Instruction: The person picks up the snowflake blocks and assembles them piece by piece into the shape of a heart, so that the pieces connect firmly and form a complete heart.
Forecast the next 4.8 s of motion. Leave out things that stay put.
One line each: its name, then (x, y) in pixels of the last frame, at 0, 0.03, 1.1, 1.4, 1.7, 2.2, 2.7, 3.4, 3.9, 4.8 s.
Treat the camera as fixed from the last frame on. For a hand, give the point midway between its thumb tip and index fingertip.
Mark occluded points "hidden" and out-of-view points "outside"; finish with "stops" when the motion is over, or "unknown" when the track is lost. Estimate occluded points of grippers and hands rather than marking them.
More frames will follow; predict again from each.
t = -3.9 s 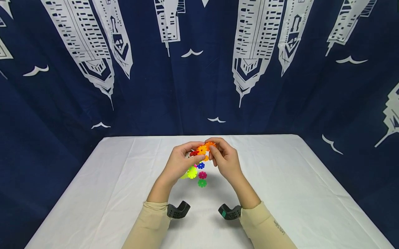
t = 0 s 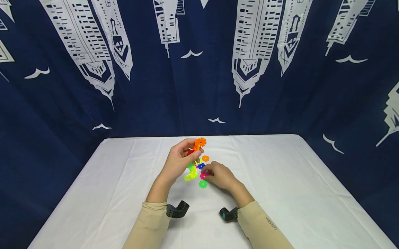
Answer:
orange snowflake block: (202, 142) (202, 142) (196, 143) (196, 142) (193, 142) (194, 142) (196, 144) (201, 148) (203, 152) (203, 154)
pink snowflake block: (203, 176) (203, 176) (207, 170) (208, 166) (209, 162) (211, 153) (214, 146) (215, 145) (212, 148) (209, 149)
left hand: (206, 148) (206, 148) (201, 149) (202, 148) (204, 146) (202, 144) (204, 146) (208, 151) (211, 154) (211, 154)
right hand: (207, 176) (208, 176) (212, 171) (212, 167) (213, 163) (216, 152) (217, 144) (219, 143) (215, 146) (213, 148)

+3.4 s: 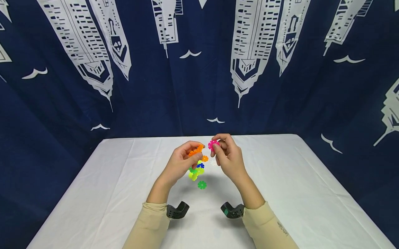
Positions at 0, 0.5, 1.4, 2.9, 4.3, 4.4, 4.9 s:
orange snowflake block: (200, 148) (202, 152) (202, 154) (200, 152) (192, 149) stops
pink snowflake block: (213, 145) (210, 148) (208, 149) (207, 146) (197, 144) stops
right hand: (217, 143) (214, 146) (211, 148) (215, 141) (206, 185) (207, 185) (207, 181)

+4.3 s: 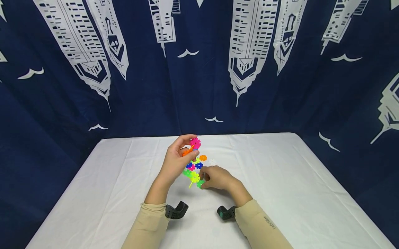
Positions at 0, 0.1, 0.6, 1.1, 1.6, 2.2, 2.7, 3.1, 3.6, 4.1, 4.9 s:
multicolored snowflake block chain: (188, 162) (188, 162) (186, 162) (187, 162) (186, 164) (185, 165) (184, 166) (185, 166) (189, 170) (190, 172) (188, 169)
orange snowflake block: (191, 149) (190, 150) (188, 150) (190, 151) (191, 153) (192, 154) (192, 157) (192, 157) (194, 160) hidden hidden
pink snowflake block: (196, 143) (195, 143) (194, 144) (195, 146) (198, 148) (198, 150) (199, 154) (199, 154) (199, 154) (196, 153) (193, 149)
green snowflake block: (201, 183) (201, 183) (200, 180) (206, 151) (209, 145) (207, 146) (204, 149) (203, 149) (204, 147) (198, 145) (194, 141)
left hand: (202, 144) (202, 145) (201, 144) (202, 146) (205, 149) (206, 150) (206, 155) (206, 156) (208, 154) (204, 153) (204, 148)
right hand: (205, 184) (206, 184) (206, 181) (209, 153) (211, 144) (210, 145) (207, 147) (205, 148) (209, 143) (204, 150) (193, 177)

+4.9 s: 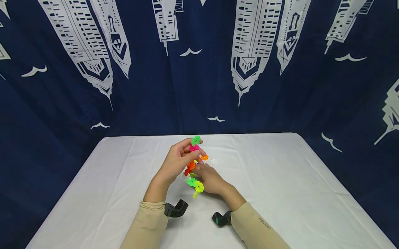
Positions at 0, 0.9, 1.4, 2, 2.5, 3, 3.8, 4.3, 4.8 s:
multicolored snowflake block chain: (190, 168) (188, 166) (188, 164) (190, 163) (191, 161) (189, 159) stops
green snowflake block: (196, 140) (193, 140) (194, 141) (198, 144) (202, 148) (201, 150) (202, 151) (200, 149) (197, 147)
yellow snowflake block: (193, 175) (195, 174) (196, 173) (210, 144) (211, 144) (206, 147) (205, 147) (206, 144) (202, 143)
right hand: (194, 177) (201, 179) (199, 174) (211, 143) (213, 143) (209, 145) (209, 145) (211, 142) (209, 149)

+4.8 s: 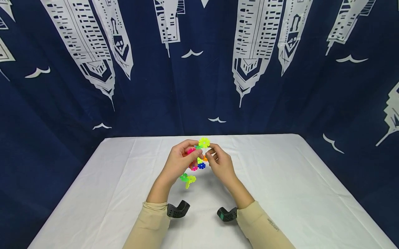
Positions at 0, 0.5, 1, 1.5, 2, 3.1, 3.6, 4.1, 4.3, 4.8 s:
dark blue snowflake block: (201, 166) (201, 166) (202, 167) (205, 171) (206, 168) (205, 153) (213, 145) stops
left hand: (206, 148) (205, 148) (208, 150) (209, 150) (203, 140) (204, 141) (208, 143) (214, 148) (214, 149) (215, 152)
right hand: (210, 150) (208, 163) (206, 167) (206, 169) (206, 167) (208, 151) (216, 143) stops

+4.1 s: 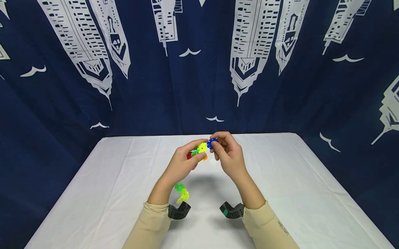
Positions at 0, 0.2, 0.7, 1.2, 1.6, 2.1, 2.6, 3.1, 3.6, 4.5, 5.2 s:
multicolored snowflake block chain: (188, 160) (189, 160) (189, 160) (189, 160) (190, 159) (190, 160) (189, 160) (196, 146) (197, 136) (207, 159) (211, 157)
orange snowflake block: hidden hidden hidden hidden hidden hidden hidden (202, 142) (204, 134) hidden (212, 163)
pink snowflake block: (189, 156) (189, 156) (189, 157) (189, 158) (190, 158) (190, 159) (190, 157) (208, 139) (212, 132) (217, 165) (211, 167)
green snowflake block: (195, 152) (196, 153) (196, 154) (196, 155) (194, 156) (196, 156) (197, 155) (215, 136) (220, 132) (219, 169) (211, 173)
yellow snowflake block: (202, 147) (203, 149) (204, 150) (204, 152) (203, 153) (204, 153) (203, 151) (223, 133) (228, 131) (221, 171) (209, 176)
dark blue snowflake block: (212, 143) (212, 143) (212, 144) (209, 148) (207, 149) (210, 146) (212, 145) (233, 131) (239, 130) (224, 174) (208, 182)
left hand: (212, 147) (212, 149) (212, 151) (212, 153) (211, 154) (211, 150) (210, 152) (199, 146) (195, 146) (209, 159) (201, 145)
right hand: (216, 141) (216, 141) (216, 143) (214, 145) (212, 146) (210, 148) (211, 148) (231, 131) (237, 130) (207, 151) (213, 145)

